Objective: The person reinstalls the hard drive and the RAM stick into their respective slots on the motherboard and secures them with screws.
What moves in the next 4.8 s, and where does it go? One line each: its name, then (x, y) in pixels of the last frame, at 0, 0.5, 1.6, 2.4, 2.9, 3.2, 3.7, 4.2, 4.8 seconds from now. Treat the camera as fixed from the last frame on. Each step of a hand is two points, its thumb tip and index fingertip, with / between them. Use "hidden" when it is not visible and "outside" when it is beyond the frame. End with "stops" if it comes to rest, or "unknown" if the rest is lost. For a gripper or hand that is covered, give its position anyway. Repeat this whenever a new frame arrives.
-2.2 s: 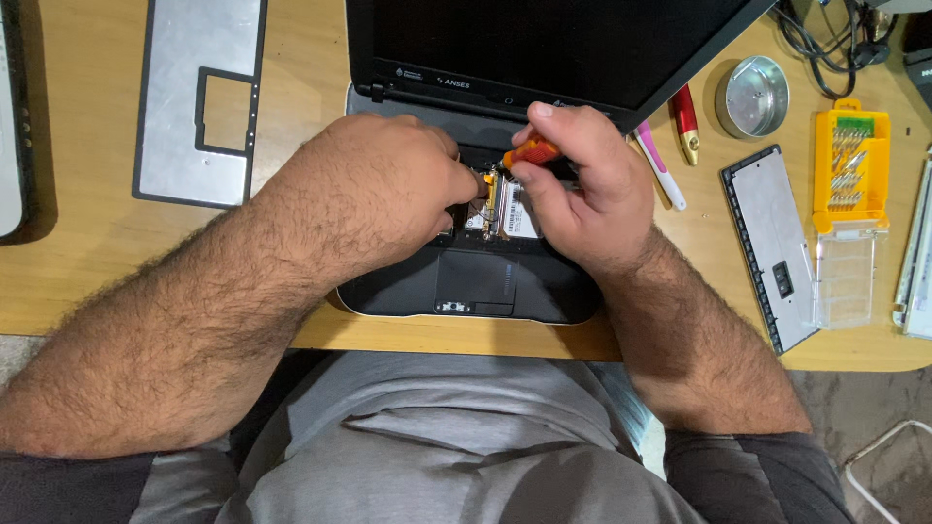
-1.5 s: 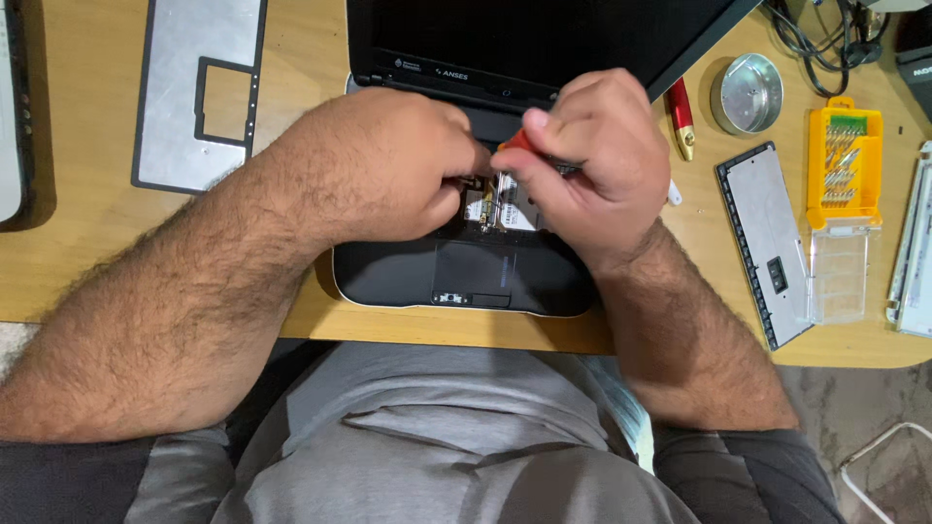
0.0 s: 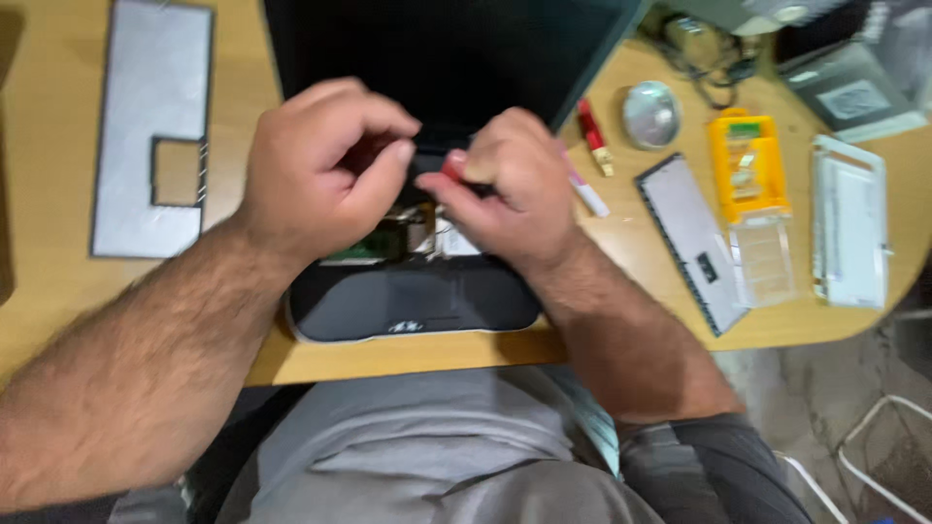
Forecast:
orange-red screwdriver: (450, 172) (449, 161) (451, 169) (442, 170) (452, 182) (726, 191) (679, 216) (645, 166) (533, 147)
tiny metal screw: hidden (633, 223) (633, 223) (633, 223) (633, 223) (633, 223) (619, 225) (544, 207) (441, 186)
left hand: (405, 145)/(412, 137) (406, 158)/(412, 156) (400, 152)/(408, 152) (404, 156)/(411, 159) (403, 165)/(409, 165) (406, 173)/(417, 172) (406, 175)/(416, 174) (447, 227)/(460, 203) (452, 212)/(443, 178)
right hand: (422, 189)/(459, 178) (442, 178)/(454, 166) (426, 190)/(463, 184) (429, 187)/(452, 174) (448, 192)/(456, 174) (726, 192)/(767, 178) (683, 219)/(706, 206) (693, 152)/(706, 137) (567, 138)/(584, 117)

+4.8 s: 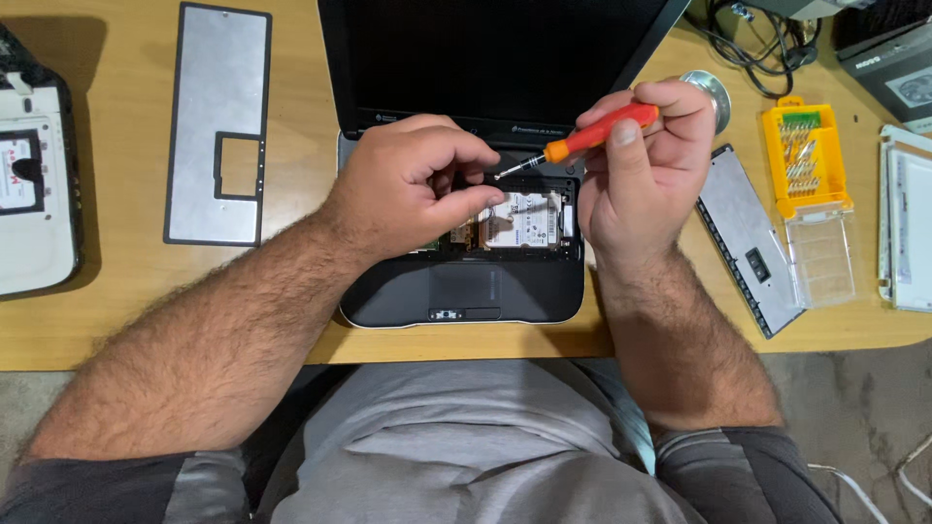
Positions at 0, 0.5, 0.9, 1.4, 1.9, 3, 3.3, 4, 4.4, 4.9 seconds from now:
orange-red screwdriver: (590, 137) (587, 144) (588, 157) (591, 163) (578, 172) (505, 242) (498, 242) (482, 247) (477, 253) (503, 241)
left hand: (505, 202)/(498, 168) (498, 185)/(502, 178) (494, 179)/(503, 165) (495, 183)/(501, 166) (497, 189)/(498, 181) (463, 177)/(475, 171) (464, 179)/(476, 174) (469, 184)/(478, 174) stops
right hand: (627, 126)/(645, 105) (619, 139)/(645, 116) (618, 167)/(657, 140) (618, 178)/(659, 155) (593, 199)/(629, 140) (497, 252)/(502, 228) (493, 253)/(494, 229) (494, 257)/(481, 235) (480, 273)/(479, 258) (481, 248)/(502, 245)

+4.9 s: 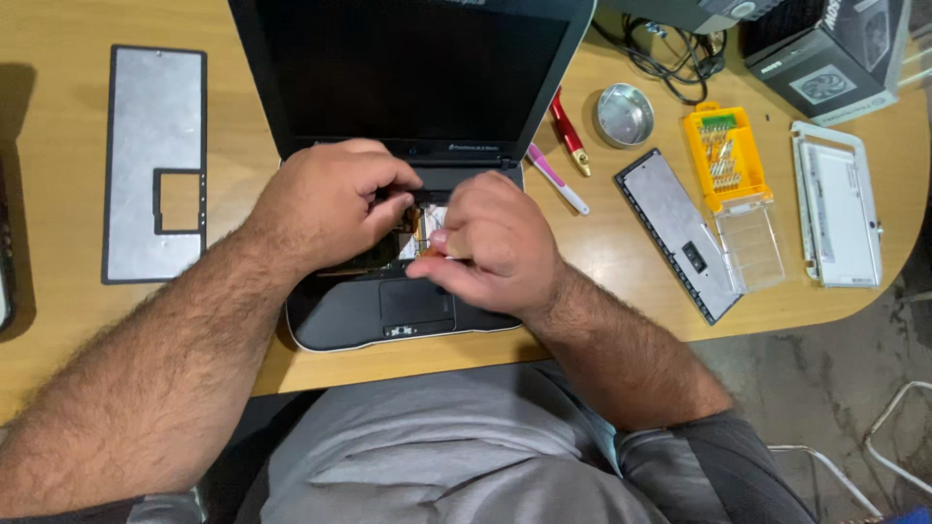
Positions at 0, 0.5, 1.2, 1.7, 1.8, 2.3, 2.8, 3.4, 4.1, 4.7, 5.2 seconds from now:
right hand: (413, 262)/(433, 258) (410, 279)/(429, 272) (417, 264)/(432, 257) (419, 272)/(438, 267) (421, 270)/(439, 261) (413, 273)/(429, 260) (409, 275)/(424, 256) (415, 270)/(429, 248) (426, 269)/(431, 262) (421, 280)/(443, 256) (418, 269)/(437, 256)

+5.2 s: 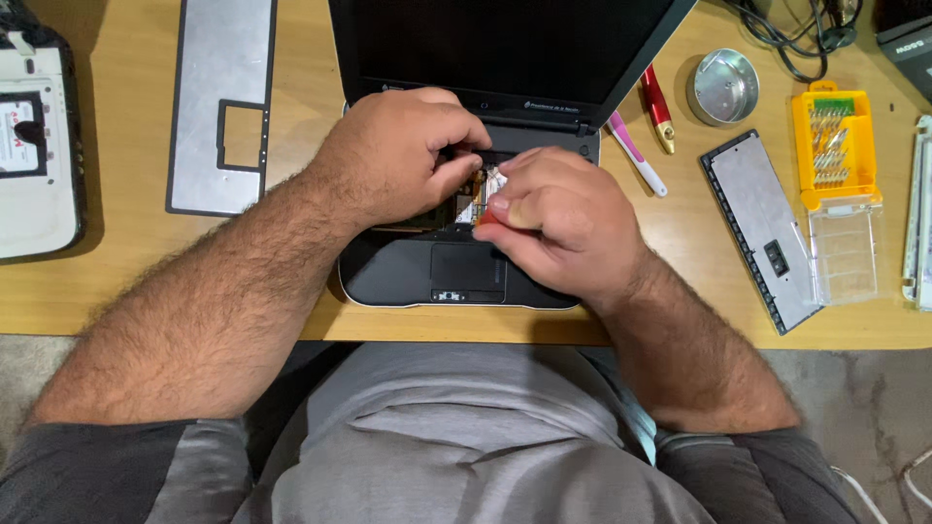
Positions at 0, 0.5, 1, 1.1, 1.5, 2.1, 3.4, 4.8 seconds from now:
orange-red screwdriver: (488, 220) (477, 232) (495, 212) (491, 213) (482, 226) (521, 213) outside hidden
round metal screw tin: (724, 87) (724, 87) (724, 87) (724, 87) (724, 87) (724, 87) (724, 87) (645, 249)
left hand: (475, 168)/(482, 156) (474, 167)/(481, 156) (475, 170)/(479, 158) (475, 170)/(479, 155) (477, 169)/(483, 154) (478, 170)/(484, 155) (481, 196)/(497, 181) (484, 200)/(501, 186)
right hand: (477, 234)/(500, 222) (476, 236)/(472, 234) (493, 229)/(519, 215) (494, 228)/(515, 215) (474, 250)/(502, 234) (525, 224)/(539, 198) outside (635, 299)/(626, 285)

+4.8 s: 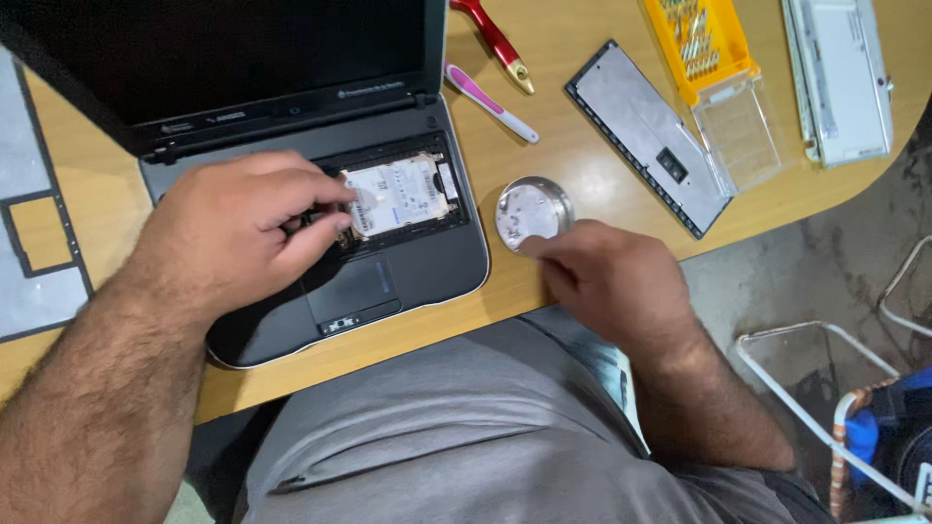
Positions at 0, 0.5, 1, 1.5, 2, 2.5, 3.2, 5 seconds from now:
round metal screw tin: (533, 214) (526, 245) stops
right hand: (544, 265)/(530, 254) (541, 247)/(545, 252) (538, 221)/(528, 221) (553, 217)/(546, 226) (537, 227)/(533, 232) (549, 224)/(534, 224) (535, 228)/(545, 230) (746, 26)/(750, 38)

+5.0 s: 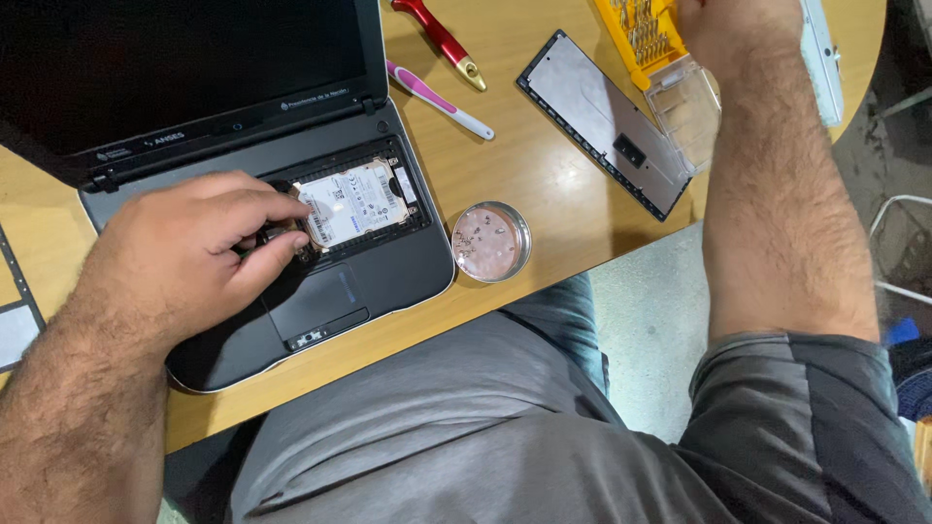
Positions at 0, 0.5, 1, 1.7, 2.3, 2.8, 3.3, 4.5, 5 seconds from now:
orange-red screwdriver: hidden (677, 200) (552, 235) (612, 195) (565, 210) (551, 210) (561, 204) (434, 268) (425, 273)
left hand: (296, 243)/(306, 218) (299, 242)/(308, 218) (291, 240)/(304, 216) (291, 239)/(301, 215) (297, 233)/(303, 216) (294, 238)/(302, 216) (296, 241)/(304, 219) (345, 292)/(343, 296) (347, 294)/(340, 289)
right hand: (692, 4)/(697, 16) (678, 184)/(684, 182) (540, 247)/(530, 238) (609, 200)/(640, 180) (553, 223)/(587, 196) (539, 224)/(564, 197) (553, 214)/(585, 198) (434, 288)/(469, 245) (423, 295)/(462, 253)

